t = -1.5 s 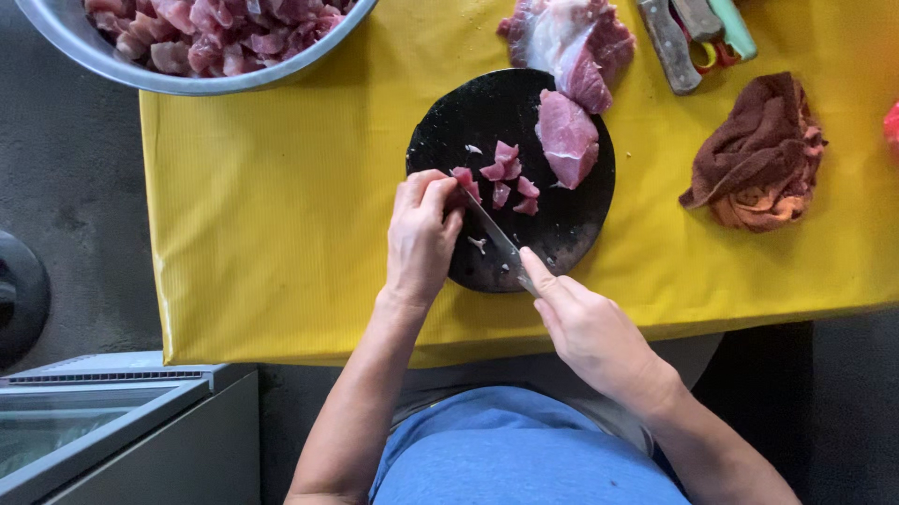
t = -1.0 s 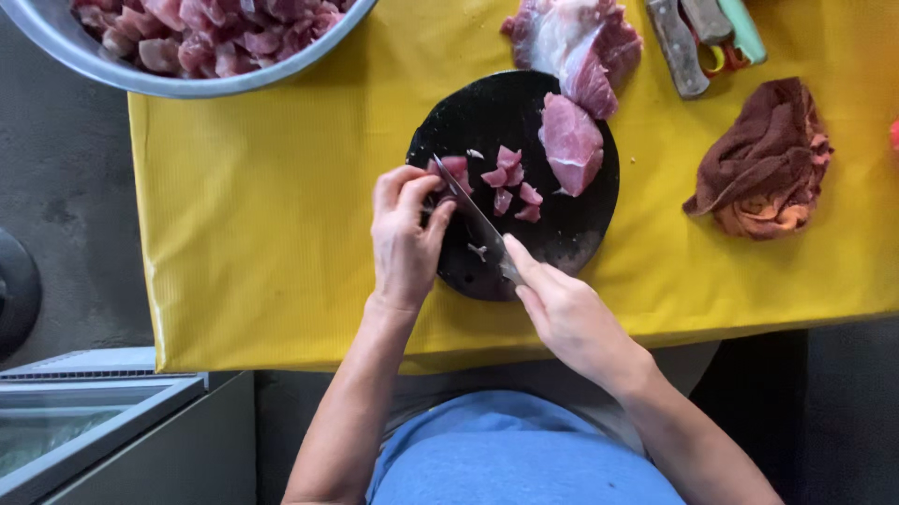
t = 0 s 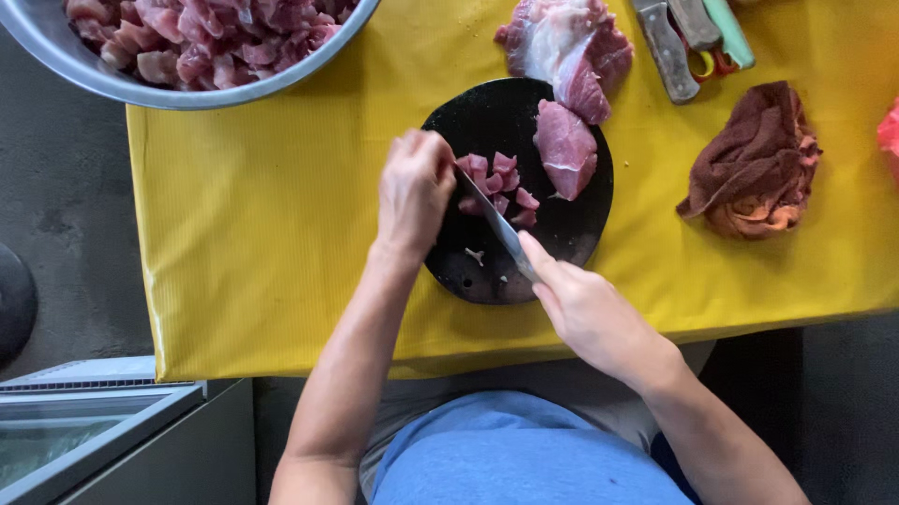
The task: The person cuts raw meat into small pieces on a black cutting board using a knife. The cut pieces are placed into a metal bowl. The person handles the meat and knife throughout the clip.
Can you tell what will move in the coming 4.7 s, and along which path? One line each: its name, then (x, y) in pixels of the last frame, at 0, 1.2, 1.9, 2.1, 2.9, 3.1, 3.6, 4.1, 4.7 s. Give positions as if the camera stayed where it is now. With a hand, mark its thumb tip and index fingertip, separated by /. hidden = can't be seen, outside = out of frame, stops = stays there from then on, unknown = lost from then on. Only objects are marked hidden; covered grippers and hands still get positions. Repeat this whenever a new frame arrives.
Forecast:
wooden-handled knife: (515, 250) (580, 261) (573, 254) (638, 237) (577, 246) (566, 240) (556, 251) (532, 195) (547, 264)
lean pink meat chunk: (565, 147) (565, 147) (565, 147) (565, 147) (558, 175) (531, 178) (541, 175) (536, 145) (550, 171)
handful of diced meat: (497, 187) (514, 185) (504, 176) (478, 129) hidden hidden hidden hidden hidden
left hand: (448, 162)/(445, 157) (523, 219)/(500, 146) (493, 134)/(508, 142) (458, 79)/(458, 70) (548, 158)/(539, 137) (496, 164)/(480, 139) (522, 180)/(510, 167) (524, 173)/(513, 160) (512, 184)/(500, 170)
right hand: (535, 290)/(522, 231) (610, 327)/(601, 265) (611, 294)/(588, 238) (654, 290)/(656, 226) (584, 294)/(593, 241) (572, 283)/(583, 230) (567, 296)/(571, 239) (543, 235)/(546, 181) (559, 309)/(563, 253)

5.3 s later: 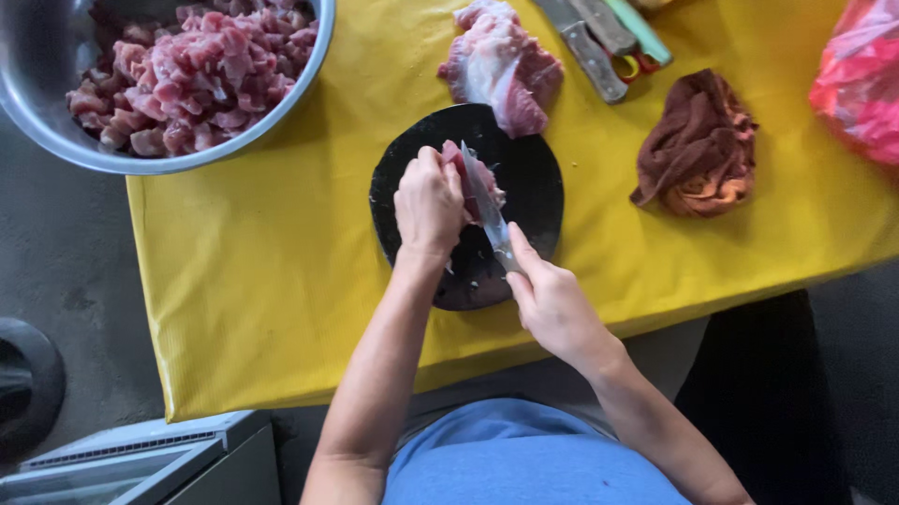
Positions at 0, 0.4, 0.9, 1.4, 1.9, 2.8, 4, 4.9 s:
wooden-handled knife: (499, 237) (472, 196) (522, 286) (500, 225) (473, 213) (487, 241) (486, 229) (530, 283)
pink meat strips and pieces: hidden hidden (421, 198) (427, 211) (398, 210) (443, 209) (456, 200) (461, 234)
left hand: (454, 160)/(442, 163) (452, 167)/(441, 162) (406, 167)/(400, 170) (411, 190)/(408, 193) (378, 190)/(389, 189) (424, 219)/(422, 203) (435, 192)/(434, 188) (404, 234)/(411, 223)
right hand: (512, 275)/(511, 222) (482, 236)/(478, 185) (544, 328)/(533, 273) (519, 266)/(510, 213) (494, 246)/(482, 197) (513, 285)/(495, 234) (513, 271)/(492, 220) (564, 322)/(543, 270)

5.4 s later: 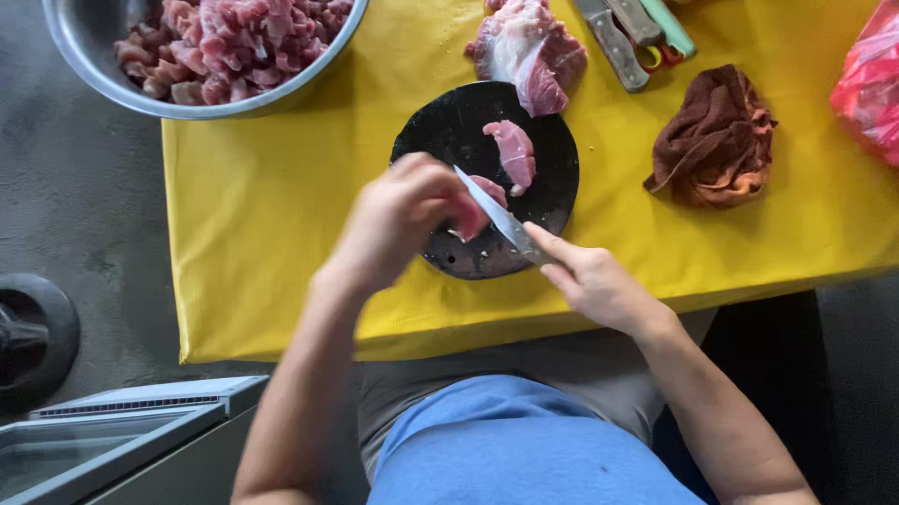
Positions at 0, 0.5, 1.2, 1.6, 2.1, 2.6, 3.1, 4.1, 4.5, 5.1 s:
wooden-handled knife: (517, 236) (613, 239) (520, 238) (516, 227) (503, 213) (504, 230) (493, 228) (495, 255) (472, 242) (495, 268)
pink meat strips and pieces: (473, 206) (495, 185) (465, 173) (466, 170) (466, 172) (457, 178) (459, 182) (431, 191) (429, 193) (410, 197)
left hand: (459, 203)/(460, 192) (498, 191)/(499, 172) (461, 175)/(460, 171) (466, 189)/(458, 169) (459, 181)/(453, 177) (453, 198)/(439, 176) (450, 187)/(441, 185) (438, 202)/(424, 182) (427, 205)/(418, 186) (419, 207)/(406, 189)
right hand: (543, 264)/(525, 213) (627, 287)/(627, 227) (545, 280)/(533, 228) (546, 272)/(530, 221) (528, 257)/(512, 205) (534, 275)/(517, 222) (522, 276)/(507, 224) (527, 300)/(511, 247) (499, 286)/(483, 232) (531, 307)/(509, 255)

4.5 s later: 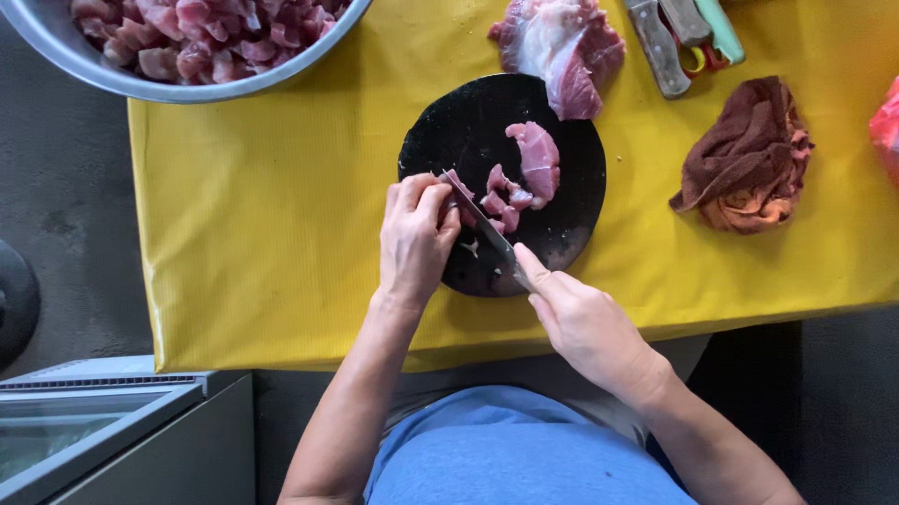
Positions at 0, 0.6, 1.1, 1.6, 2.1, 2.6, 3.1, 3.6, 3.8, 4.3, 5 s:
wooden-handled knife: (506, 252) (530, 284) (501, 259) (472, 235) (530, 273) (477, 253) (548, 277) (618, 266) (621, 256) (613, 244) (646, 227)
pink meat strips and pieces: (458, 194) (436, 198) (442, 198) (442, 185) (431, 200) (439, 197) (483, 218) (519, 161) (505, 177) outside hidden
left hand: (454, 207)/(447, 186) (445, 208)/(433, 188) (442, 215)/(429, 189) (441, 204)/(434, 197) (438, 226)/(422, 198) (435, 220)/(433, 216) (470, 210)/(439, 175) (522, 177)/(521, 163) (510, 177)/(509, 176) outside outside
right hand: (532, 302)/(518, 243) (567, 326)/(546, 270) (525, 310)/(515, 248) (492, 282)/(482, 224) (559, 326)/(548, 267) (499, 290)/(483, 234) (574, 329)/(563, 271) (624, 319)/(637, 256) (626, 309)/(639, 245) (618, 294)/(632, 227) (650, 286)/(671, 226)

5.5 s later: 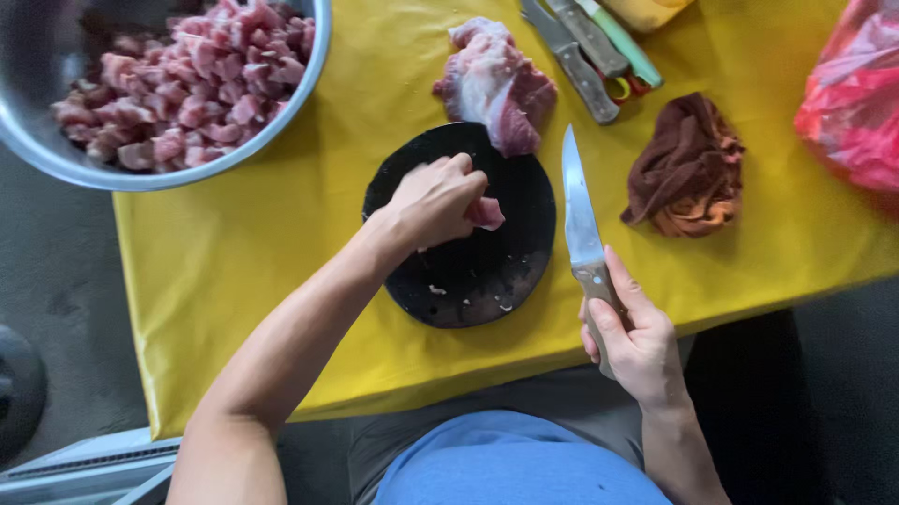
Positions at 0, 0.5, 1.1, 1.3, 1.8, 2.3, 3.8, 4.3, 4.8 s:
wooden-handled knife: (587, 258) (498, 272) (459, 263) (449, 238) (461, 262) (473, 276) (475, 247) (482, 249) (466, 251)
lean pink meat chunk: (483, 212) (420, 208) (422, 209) (423, 207) (426, 206) (440, 226) (430, 219) (430, 217) (469, 192)
left hand: (471, 215)/(464, 197) (409, 206)/(385, 190) (418, 203)/(408, 205) (418, 202)/(409, 201) (417, 198)/(409, 202) (415, 191)/(408, 191) (404, 241)/(412, 229) (431, 242)/(433, 226) (402, 241)/(410, 224)
right hand: (593, 306)/(604, 248) (512, 315)/(510, 259) (476, 302)/(469, 248) (468, 272)/(459, 222) (478, 298)/(467, 244) (497, 315)/(486, 262) (505, 283)/(486, 236) (517, 293)/(499, 244) (501, 294)/(478, 249)

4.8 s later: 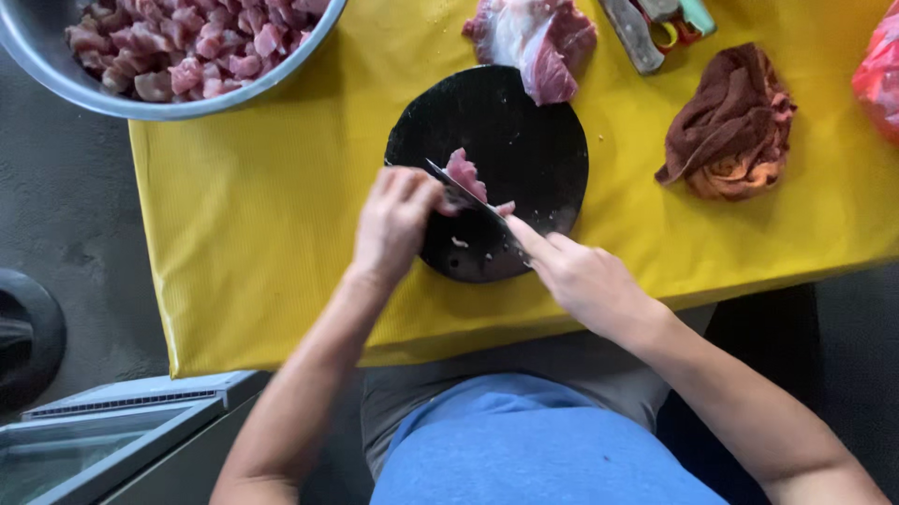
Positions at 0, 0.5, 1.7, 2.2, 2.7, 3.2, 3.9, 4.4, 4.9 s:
wooden-handled knife: (499, 222) (503, 232) (544, 271) (505, 257) (512, 259) (502, 246) (491, 217) (531, 264) (474, 248)
small slice of meat: (447, 201) (433, 123) (455, 189) (450, 187) (454, 195) (441, 183) (443, 186) (445, 197) (439, 199)
left hand: (432, 208)/(441, 191) (426, 119)/(426, 93) (448, 232)/(446, 179) (443, 198)/(435, 185) (439, 177)/(432, 177) (437, 199)/(426, 182) (430, 195)/(437, 181) (444, 203)/(436, 196) (439, 223)/(436, 215)
right hand: (534, 268)/(512, 219) (533, 271)/(518, 220) (577, 325)/(561, 263) (527, 304)/(517, 245) (542, 315)/(527, 256) (527, 297)/(516, 238) (526, 265)/(503, 212) (571, 315)/(550, 260) (498, 289)/(484, 234)

